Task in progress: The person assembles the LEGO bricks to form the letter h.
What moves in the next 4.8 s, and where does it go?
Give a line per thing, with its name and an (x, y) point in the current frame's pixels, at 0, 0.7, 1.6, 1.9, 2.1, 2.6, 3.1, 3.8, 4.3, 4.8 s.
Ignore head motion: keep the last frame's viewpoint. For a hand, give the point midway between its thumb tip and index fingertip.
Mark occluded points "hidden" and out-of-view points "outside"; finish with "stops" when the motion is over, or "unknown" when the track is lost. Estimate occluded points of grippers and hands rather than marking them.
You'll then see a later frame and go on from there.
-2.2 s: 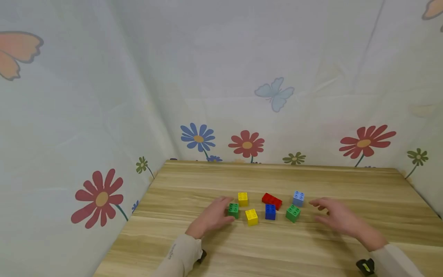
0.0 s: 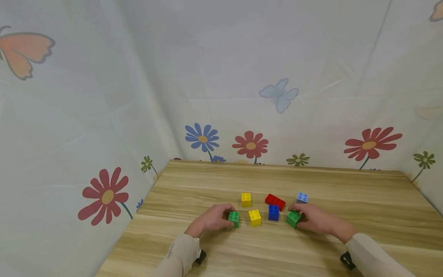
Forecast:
green square brick: (293, 219) (288, 220) (252, 226) (242, 222) (238, 217) (233, 212) (231, 209) stops
right hand: (286, 217) (280, 221) (245, 221) (235, 217) (233, 211) (230, 209) (226, 206) stops

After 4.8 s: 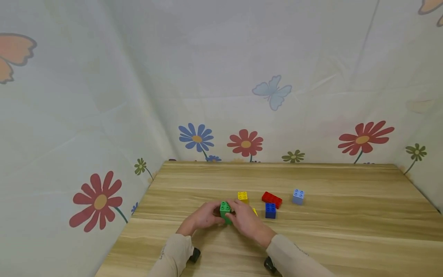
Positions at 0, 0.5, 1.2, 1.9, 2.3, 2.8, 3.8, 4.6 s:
yellow square brick: (255, 212) (255, 212) (255, 212) (255, 212) (255, 212) (255, 212) (255, 212) (253, 223)
left hand: (224, 213) (223, 213) (221, 212) (223, 206) (228, 201) (233, 200) (241, 193) (240, 194)
right hand: (221, 206) (221, 206) (219, 206) (232, 204) (247, 206) (252, 211) (249, 217) (248, 215)

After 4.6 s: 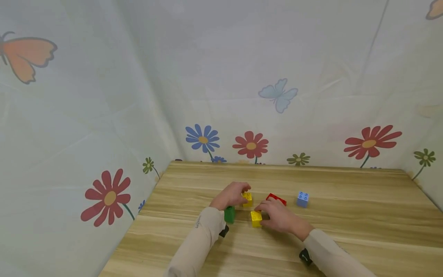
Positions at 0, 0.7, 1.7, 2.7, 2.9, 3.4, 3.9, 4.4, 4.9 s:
yellow square brick: (248, 199) (247, 199) (255, 209) (261, 220) (261, 220) (262, 222) (262, 218) stops
yellow square brick: (256, 219) (256, 219) (266, 204) (271, 204) (268, 208) (262, 212) (261, 208) stops
left hand: (245, 195) (243, 196) (249, 206) (255, 218) (256, 219) (257, 218) (257, 212) stops
right hand: (252, 216) (252, 216) (261, 201) (266, 202) (263, 206) (258, 210) (256, 207) stops

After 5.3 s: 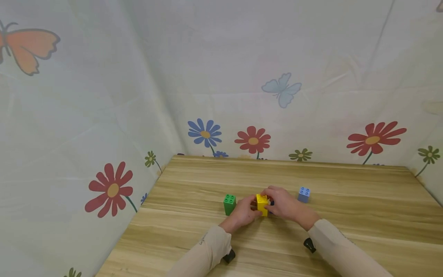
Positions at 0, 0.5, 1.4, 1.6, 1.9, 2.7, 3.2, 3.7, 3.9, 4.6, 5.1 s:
left hand: (257, 205) (257, 205) (257, 203) (257, 203) (256, 203) (252, 202) (250, 198) (236, 192) (231, 194) (229, 200) (228, 202)
right hand: (257, 201) (257, 202) (257, 199) (257, 199) (257, 198) (261, 196) (273, 191) (278, 194) (277, 196) (271, 197) (271, 195)

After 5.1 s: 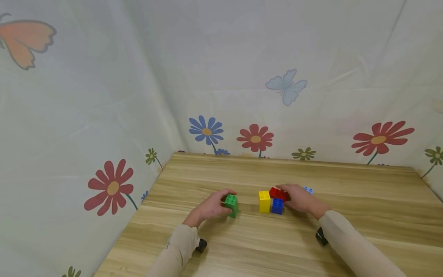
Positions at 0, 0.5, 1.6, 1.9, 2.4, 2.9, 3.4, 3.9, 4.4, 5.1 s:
green square brick: (233, 212) (234, 214) (246, 221) (246, 221) (249, 223) (252, 225) (253, 226) (255, 227) stops
green square brick: (231, 202) (234, 204) (245, 211) (246, 211) (248, 212) (251, 214) (251, 214) (255, 220) stops
long red brick: (279, 194) (279, 194) (287, 190) (286, 194) (280, 204) (271, 212) (267, 213) (263, 211) stops
left hand: (229, 201) (231, 206) (244, 211) (244, 211) (246, 212) (248, 213) (250, 214) stops
right hand: (273, 194) (275, 194) (282, 191) (281, 195) (275, 205) (266, 212) (261, 213) (257, 211) stops

